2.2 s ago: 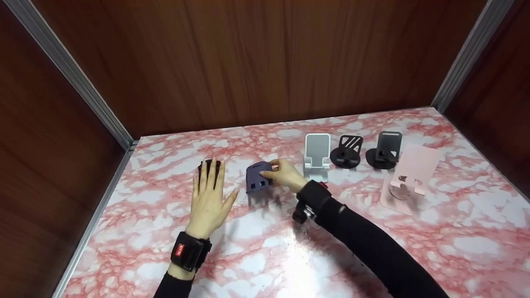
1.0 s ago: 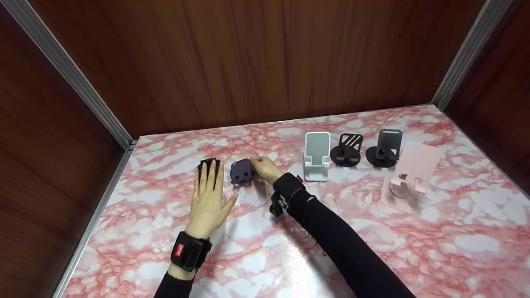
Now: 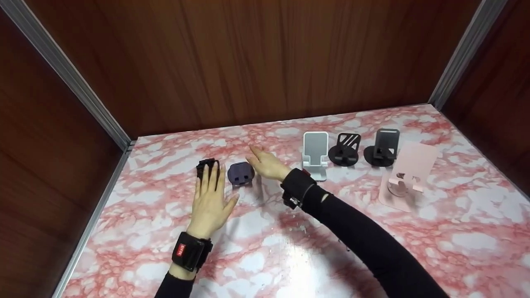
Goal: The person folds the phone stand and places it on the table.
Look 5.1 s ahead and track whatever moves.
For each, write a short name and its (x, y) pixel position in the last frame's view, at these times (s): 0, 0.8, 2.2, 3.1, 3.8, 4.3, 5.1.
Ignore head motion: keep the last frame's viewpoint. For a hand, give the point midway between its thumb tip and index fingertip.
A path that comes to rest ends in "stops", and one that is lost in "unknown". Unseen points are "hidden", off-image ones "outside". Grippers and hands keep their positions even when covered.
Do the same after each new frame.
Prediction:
white phone stand: (315, 156) (315, 156) (316, 156) (308, 155) (309, 167) (306, 175) (309, 176)
right hand: (253, 149) (284, 141) (326, 145) (319, 143) (321, 154) (318, 162) (312, 162)

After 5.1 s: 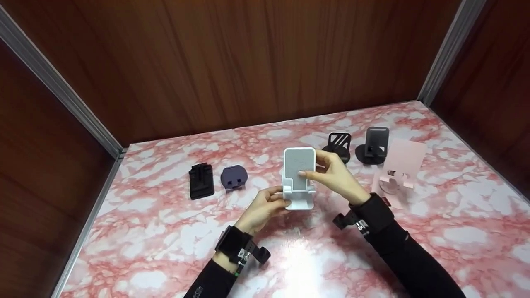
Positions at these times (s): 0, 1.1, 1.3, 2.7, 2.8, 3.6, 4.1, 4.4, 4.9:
white phone stand: (299, 178) (302, 184) (302, 185) (295, 186) (294, 185) (287, 177) (286, 175) stops
left hand: (295, 193) (300, 197) (300, 197) (291, 183) (291, 183) (286, 179) stops
right hand: (303, 163) (306, 165) (306, 165) (296, 177) (295, 178) (297, 167) (301, 165) (300, 169) (299, 171)

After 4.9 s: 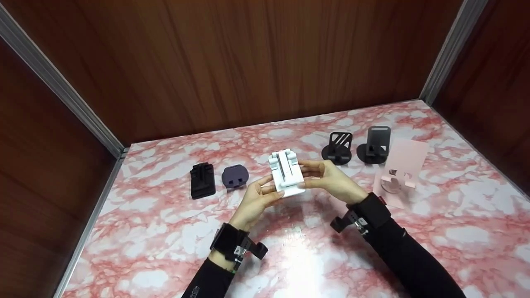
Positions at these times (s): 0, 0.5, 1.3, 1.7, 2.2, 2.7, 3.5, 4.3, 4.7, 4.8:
white phone stand: (287, 172) (285, 174) (275, 166) (272, 163) stops
left hand: (284, 181) (283, 179) (258, 179) (265, 187) (266, 186) unknown
right hand: (301, 170) (300, 172) (287, 164) (282, 162) (281, 163) (283, 163) (309, 150) (342, 135) (343, 138) (345, 139)

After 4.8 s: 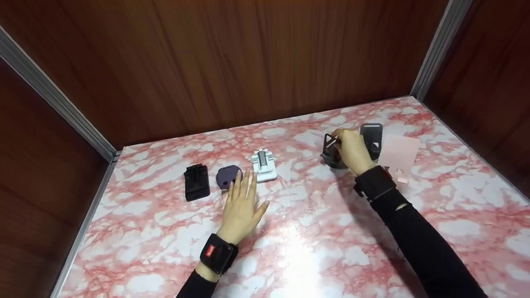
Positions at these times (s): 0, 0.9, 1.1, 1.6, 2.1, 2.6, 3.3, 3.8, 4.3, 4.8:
black slotted phone stand with round base: (332, 150) (313, 157) (307, 161) (291, 175) (284, 175) (282, 175) (284, 173) stops
left hand: (266, 186) (278, 180) (278, 173) (281, 174) (277, 175) (274, 173) (276, 170) stops
right hand: (337, 137) (322, 144) (316, 148) (305, 161) (301, 162) (301, 166) (301, 166) (300, 170) (301, 168) (299, 160)

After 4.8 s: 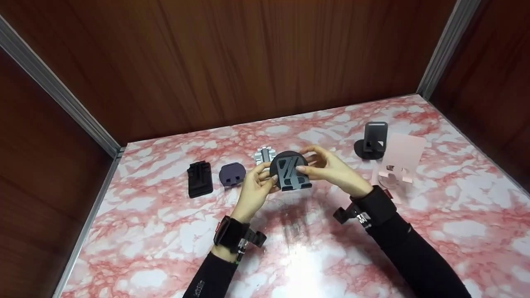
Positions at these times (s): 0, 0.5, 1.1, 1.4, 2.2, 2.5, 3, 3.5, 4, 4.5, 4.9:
black slotted phone stand with round base: (290, 171) (289, 174) (290, 175) (290, 176) (291, 178) (291, 179) (291, 179) (301, 169) (307, 163) (303, 161) (302, 160)
right hand: (303, 158) (302, 162) (302, 163) (302, 164) (302, 166) (301, 167) (302, 166) (311, 158) (316, 152) (312, 149) (311, 149)

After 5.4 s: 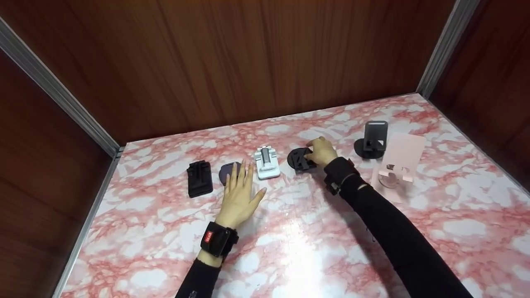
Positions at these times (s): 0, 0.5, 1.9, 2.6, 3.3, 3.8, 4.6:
pink phone stand: (398, 166) (398, 166) (398, 166) (398, 166) (398, 166) (399, 165) (381, 170)
right hand: (309, 148) (308, 145) (334, 134) (378, 136) (416, 136) (413, 147) (398, 151)

